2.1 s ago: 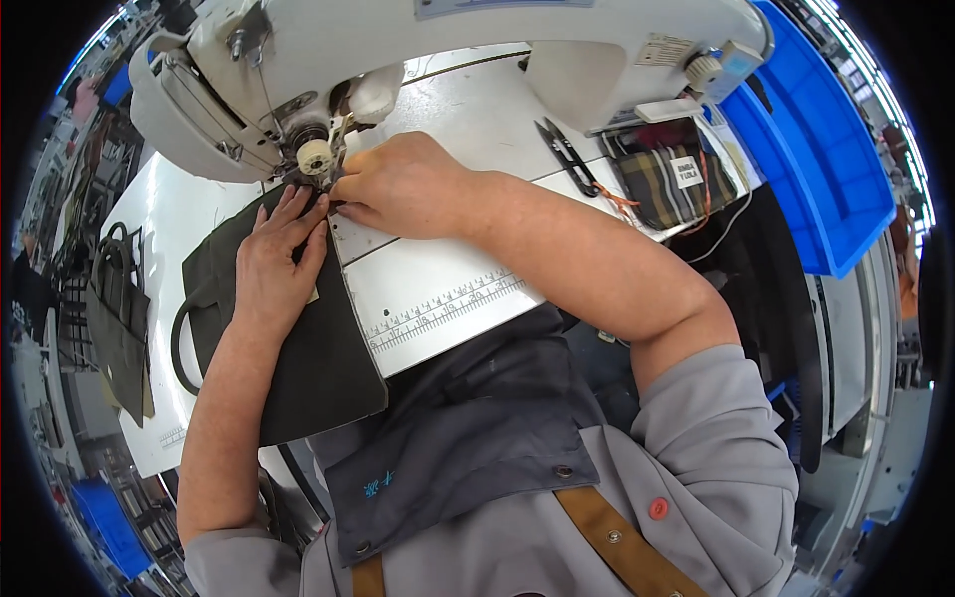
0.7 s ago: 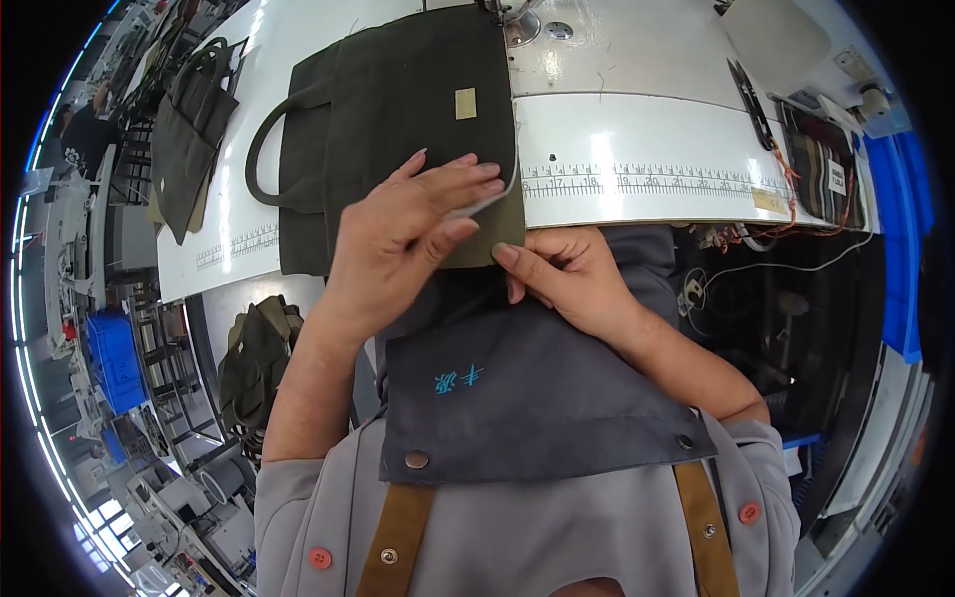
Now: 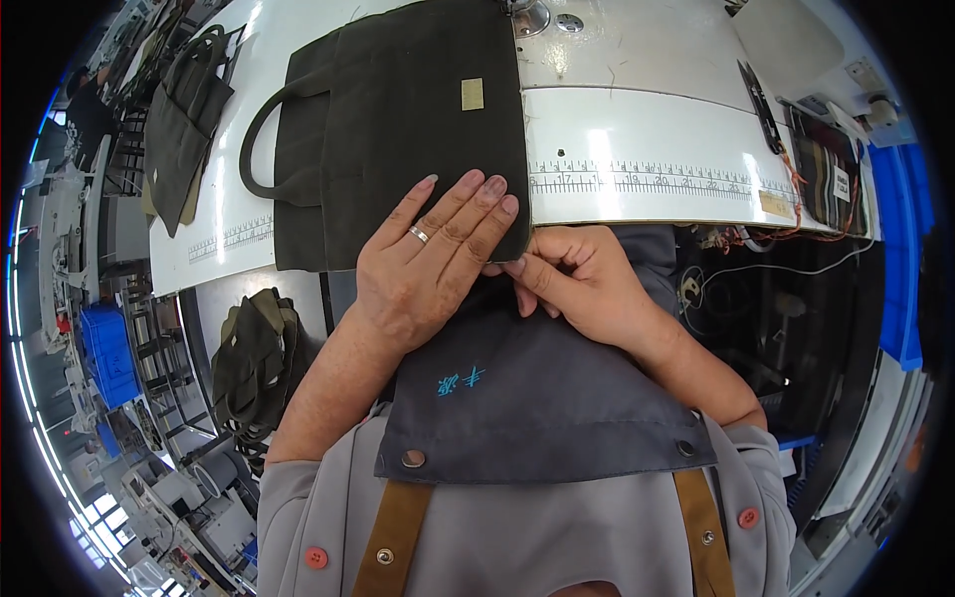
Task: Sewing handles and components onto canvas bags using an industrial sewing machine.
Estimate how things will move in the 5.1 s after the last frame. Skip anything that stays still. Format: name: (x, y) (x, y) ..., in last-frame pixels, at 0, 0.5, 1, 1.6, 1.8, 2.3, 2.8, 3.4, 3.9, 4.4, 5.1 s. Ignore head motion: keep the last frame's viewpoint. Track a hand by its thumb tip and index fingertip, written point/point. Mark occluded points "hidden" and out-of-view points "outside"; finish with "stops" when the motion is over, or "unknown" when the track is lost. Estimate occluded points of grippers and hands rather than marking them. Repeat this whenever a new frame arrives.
dark olive canvas tote bag with handles: (403, 134) (400, 129) (405, 125) (403, 52) (397, 30) (396, 13) outside (374, 19) (362, 25) (352, 59) (397, 150)
left hand: (485, 246)/(504, 196) (462, 237)/(491, 193) (394, 230)/(422, 178) (371, 153)/(425, 94) (355, 127)/(422, 64) (447, 89)/(500, 65) (432, 43)/(497, 32) (443, 60)/(502, 34) (452, 54)/(500, 24) (456, 51)/(483, 13) (477, 87)/(499, 32)
right hand: (507, 274)/(509, 292) (542, 235)/(534, 217) (549, 242)/(552, 239) (560, 132)/(572, 119) (539, 92)/(558, 84) (533, 70)/(540, 61) (539, 62)/(529, 39) stops

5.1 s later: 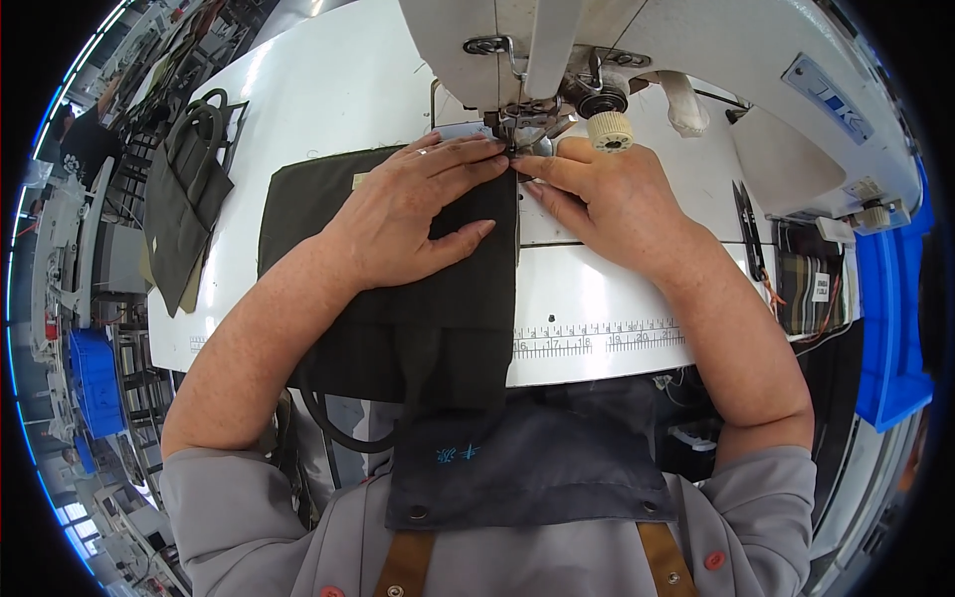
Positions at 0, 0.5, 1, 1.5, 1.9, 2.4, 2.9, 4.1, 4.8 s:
dark olive canvas tote bag with handles: (395, 284) (402, 279) (402, 260) (394, 240) (391, 208) (389, 188) (380, 140) (349, 183) (347, 183)
left hand: (474, 220)/(500, 159) (480, 231)/(512, 168) (491, 219)/(496, 139) (504, 306)/(510, 235) (495, 244)/(513, 192) (506, 268)/(505, 191) (498, 209)/(491, 139) (463, 234)/(458, 147) (471, 243)/(456, 148)
right hand: (538, 189)/(530, 169) (539, 189)/(537, 175) (543, 192)/(530, 176) (558, 230)/(541, 222) (555, 200)/(536, 184) (556, 193)/(538, 175) (546, 197)/(532, 175) (714, 570)/outside (813, 281)/(825, 263)

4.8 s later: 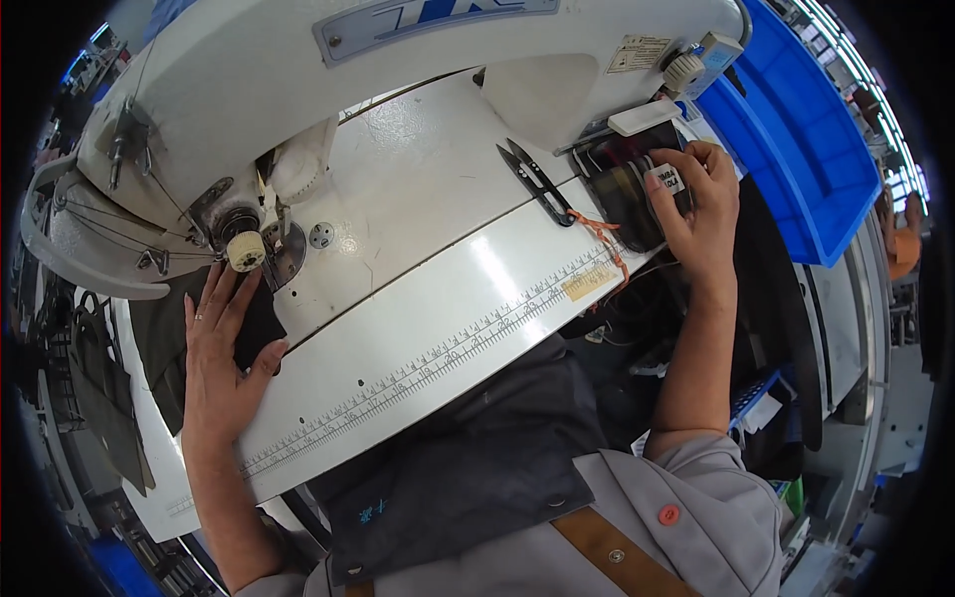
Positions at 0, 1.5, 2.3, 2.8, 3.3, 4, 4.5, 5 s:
dark olive canvas tote bag with handles: (194, 340) (239, 398) (240, 574) (221, 563) stops
dark olive canvas tote bag with handles: (112, 407) (112, 407) (112, 407) (112, 407) (112, 395) (91, 467) (280, 382) (276, 421)
left hand: (293, 343)/(251, 269) (278, 522)/(248, 524) outside (193, 584)/(182, 590) (126, 328)/(110, 334) unknown
right hand: (653, 180)/(660, 153) (447, 290)/(430, 260) (451, 251)/(435, 221) (425, 294)/(396, 271) (380, 345)/(349, 314) (366, 363)/(334, 334) (372, 376)/(347, 348) (374, 375)/(341, 336)

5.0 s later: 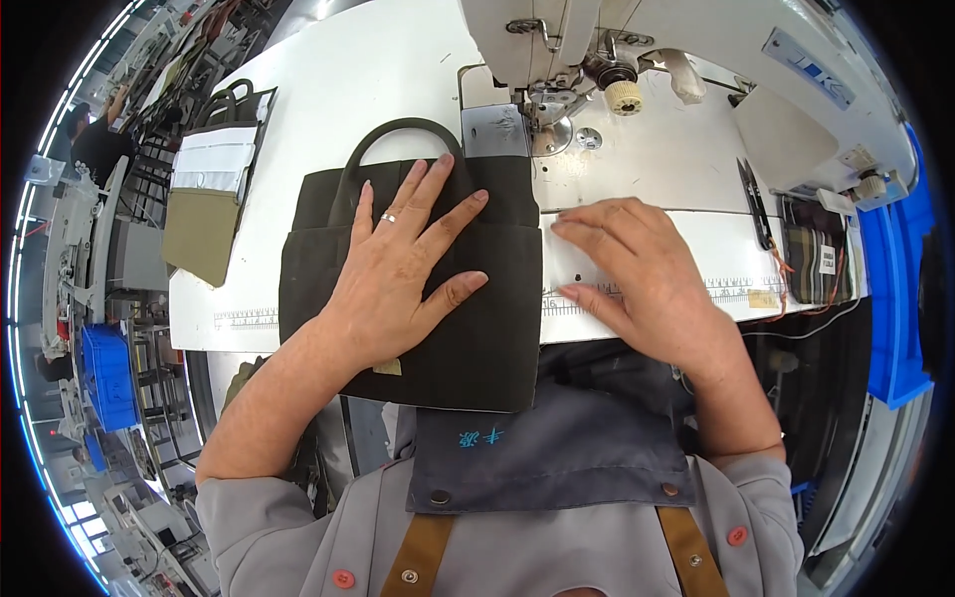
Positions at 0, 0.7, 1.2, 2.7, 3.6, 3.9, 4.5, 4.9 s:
dark olive canvas tote bag with handles: (415, 284) (403, 271) (411, 264) (415, 266) (427, 220) (427, 213) (426, 203) (425, 203)
left hand: (480, 277)/(477, 193) (484, 226)/(473, 185) (507, 215)/(493, 193) (502, 236)/(506, 191) (523, 178)/(518, 128) (521, 176)/(519, 126) (517, 166)/(516, 121) (519, 175)/(516, 128)
right hand: (575, 282)/(573, 230) (531, 203)/(516, 190) (560, 196)/(545, 183) (562, 200)/(546, 189) (560, 184)/(550, 148) (560, 179)/(552, 147) (625, 69)/(605, 98) (625, 64)/(603, 98)

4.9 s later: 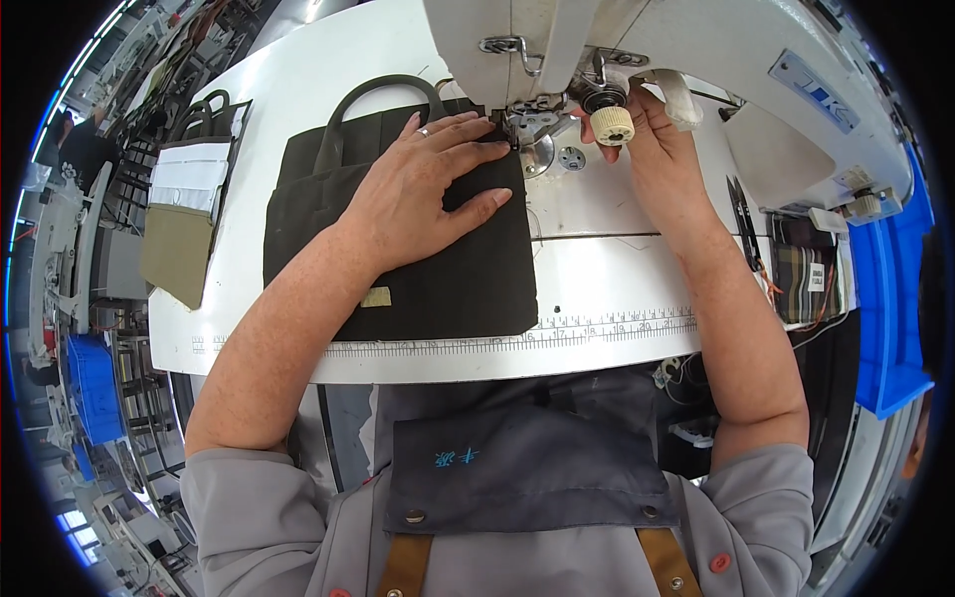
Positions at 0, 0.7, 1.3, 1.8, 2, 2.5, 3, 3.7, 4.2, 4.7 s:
dark olive canvas tote bag with handles: (403, 224) (406, 218) (410, 219) (409, 221) (410, 221) (407, 219) (401, 217) (396, 169) stops
left hand: (500, 196)/(497, 146) (497, 183)/(494, 138) (540, 248)/(488, 208) (487, 214)/(485, 202) (498, 223)/(514, 190) (498, 244)/(515, 196) (501, 251)/(511, 201) (492, 198)/(498, 151) (476, 240)/(486, 232) (490, 254)/(493, 236)
right hand: (615, 80)/(590, 115) (595, 107)/(561, 154) (553, 210)/(538, 193) (545, 219)/(537, 206) (545, 219)/(545, 208) (555, 222)/(560, 213) (556, 213)/(543, 198) (546, 198)/(535, 174) (546, 228)/(532, 211) (557, 242)/(549, 229)

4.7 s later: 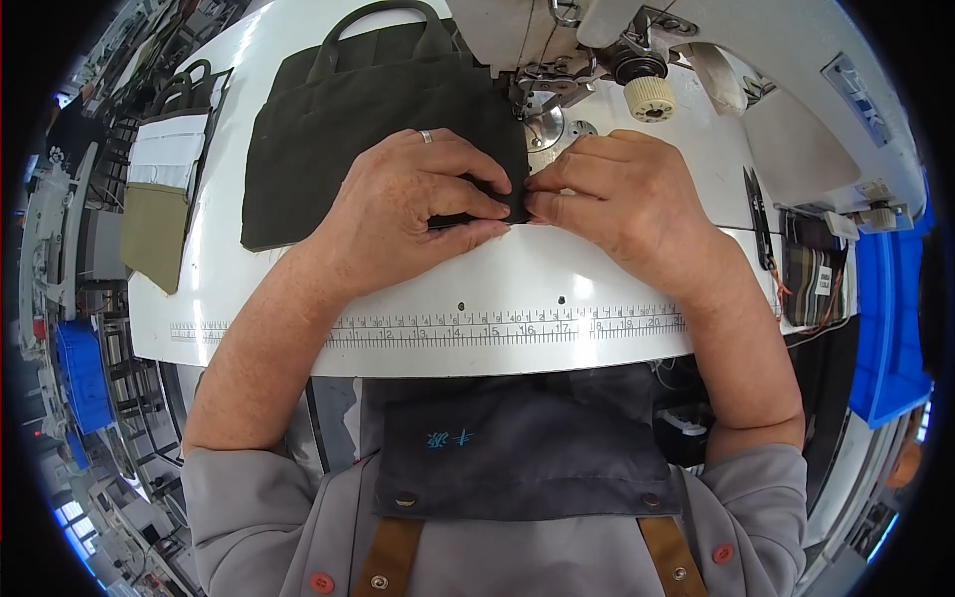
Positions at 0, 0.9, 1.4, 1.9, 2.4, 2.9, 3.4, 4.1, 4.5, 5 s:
dark olive canvas tote bag with handles: (385, 134) (379, 135) (380, 136) (383, 135) (372, 95) (369, 93) (367, 235) (372, 241) (379, 249) (397, 246)
left hand: (486, 233)/(490, 214) (482, 211)/(497, 204) (482, 220)/(503, 203) (452, 237)/(500, 215) (438, 139)/(504, 128) (432, 130)/(497, 115) (480, 180)/(502, 135) (492, 177)/(507, 123) (500, 168)/(508, 115) (508, 150)/(495, 105)
right hand: (560, 223)/(553, 209) (538, 217)/(531, 182) (546, 203)/(540, 192) (539, 222)/(544, 208) (539, 180)/(538, 143) (539, 181)/(542, 141) (538, 173)/(536, 137) stops

